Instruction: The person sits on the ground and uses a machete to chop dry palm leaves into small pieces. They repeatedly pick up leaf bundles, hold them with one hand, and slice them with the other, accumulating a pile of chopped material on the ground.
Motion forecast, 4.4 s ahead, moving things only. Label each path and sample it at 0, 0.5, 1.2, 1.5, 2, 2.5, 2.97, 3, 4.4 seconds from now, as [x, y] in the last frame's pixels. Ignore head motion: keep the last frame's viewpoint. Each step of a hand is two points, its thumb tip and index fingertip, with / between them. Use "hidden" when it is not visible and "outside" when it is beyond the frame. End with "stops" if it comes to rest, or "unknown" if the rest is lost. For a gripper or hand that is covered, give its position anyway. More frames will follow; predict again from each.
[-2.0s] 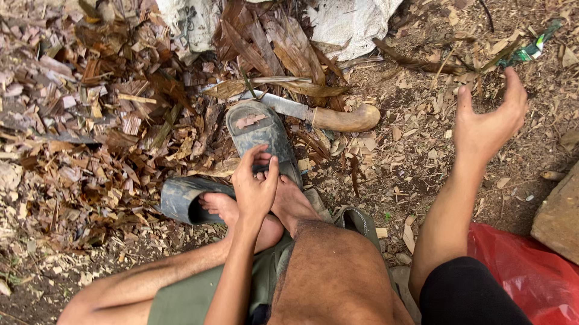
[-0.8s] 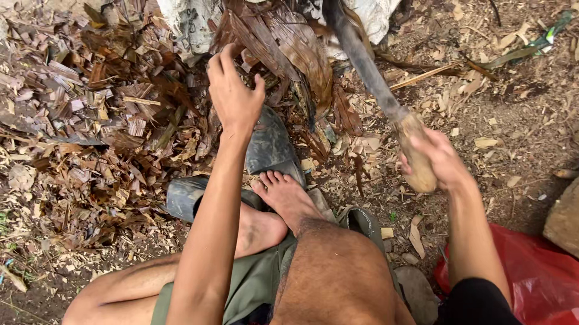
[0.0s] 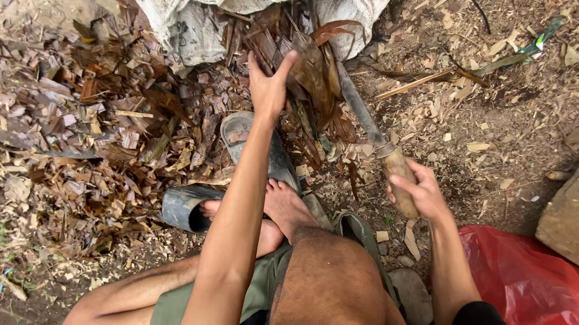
machete with wooden handle: [369, 126] [356, 151] [334, 154] [334, 154] [334, 154] [364, 154] [379, 90] [378, 88] [389, 151]
bundle of dry brown palm leaves: [289, 54] [274, 46] [268, 66] [268, 66] [268, 66] [292, 65] [296, 60] [297, 60] hidden
left hand: [296, 56]/[250, 54] [275, 57]/[231, 52] [319, 104]/[320, 78] [311, 123]/[292, 94] [294, 123]/[235, 75] [297, 80]/[245, 51] [283, 58]/[241, 39] [290, 59]/[244, 39] unknown
right hand: [391, 178]/[386, 164] [379, 209]/[388, 179] [338, 108]/[335, 89] [272, 34]/[287, 27] [440, 127]/[444, 129] [376, 202]/[387, 184] [380, 130]/[393, 109] [379, 131]/[391, 110] [404, 177]/[450, 156]

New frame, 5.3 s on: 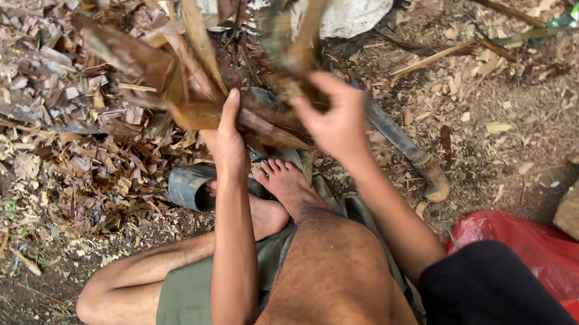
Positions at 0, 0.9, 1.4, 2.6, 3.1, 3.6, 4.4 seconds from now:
bundle of dry brown palm leaves: [194, 90] [76, 187] [1, 220] outside outside outside outside
left hand: [226, 99]/[207, 83] [94, 177]/[79, 169] [81, 183]/[48, 174] outside [46, 137]/[31, 119] [146, 191]/[144, 176] [213, 212]/[203, 198]
right hand: [297, 105]/[298, 86] [284, 96]/[283, 83] [242, 35]/[250, 5] outside [59, 85]/[87, 62] [168, 172]/[64, 144] [283, 162]/[273, 149]

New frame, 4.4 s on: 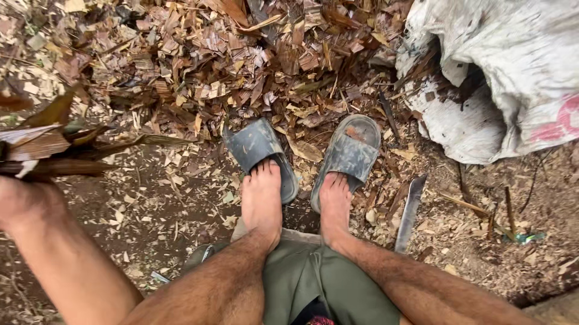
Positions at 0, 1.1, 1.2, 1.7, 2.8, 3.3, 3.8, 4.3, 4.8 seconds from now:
machete with wooden handle: [408, 221] [294, 114] [346, 96] [276, 114] [408, 156] [446, 244] stops
bundle of dry brown palm leaves: [50, 149] [93, 156] [88, 160] [68, 156] [233, 39] [317, 92] [313, 77] [321, 84] [313, 75]
left hand: [271, 177]/[271, 159] [268, 179]/[270, 160] [268, 178]/[270, 160] [268, 179]/[268, 162] [231, 71]/[242, 22] [310, 106]/[307, 99] [312, 101]/[321, 40] [340, 57]/[338, 46] [336, 48]/[332, 31]
right hand: [333, 185]/[336, 171] [326, 174]/[343, 150] [345, 165]/[362, 149] [312, 162]/[323, 140] [388, 212]/[410, 204] [378, 172]/[439, 123] [345, 77]/[336, 49] [394, 44]/[331, 28] [388, 39]/[320, 6]

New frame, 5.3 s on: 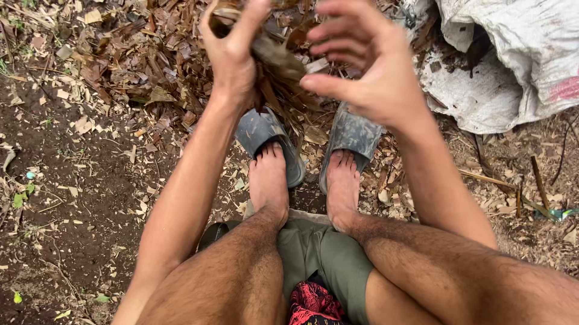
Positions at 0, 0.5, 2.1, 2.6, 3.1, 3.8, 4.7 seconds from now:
bundle of dry brown palm leaves: [262, 54] [273, 53] hidden [258, 5] [288, 24] [315, 48] outside
left hand: [258, 11]/[255, 10] [298, 32]/[286, 15] unknown
right hand: [314, 85]/[327, 18] [300, 78]/[310, 59] unknown

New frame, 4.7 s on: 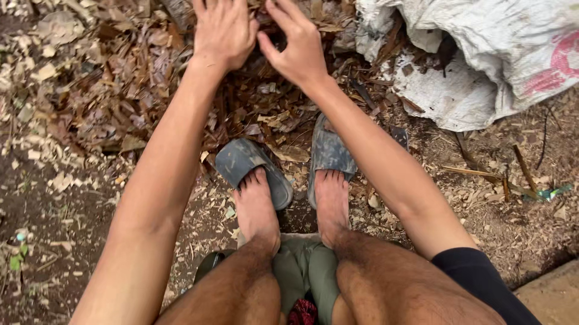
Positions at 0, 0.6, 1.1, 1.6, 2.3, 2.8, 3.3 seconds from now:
machete with wooden handle: [400, 138] [400, 138] [400, 138] [406, 175] [430, 151] [325, 105] [321, 101]
bundle of dry brown palm leaves: [256, 32] [250, 41] [246, 40] [225, 39] [263, 57] [261, 65] [258, 65]
right hand: [261, 42]/[267, 12] [262, 28]/[262, 17] [256, 26]/[257, 8] [406, 191]/[432, 177] [411, 211]/[417, 198] [333, 154]/[340, 149] [325, 144]/[332, 148]

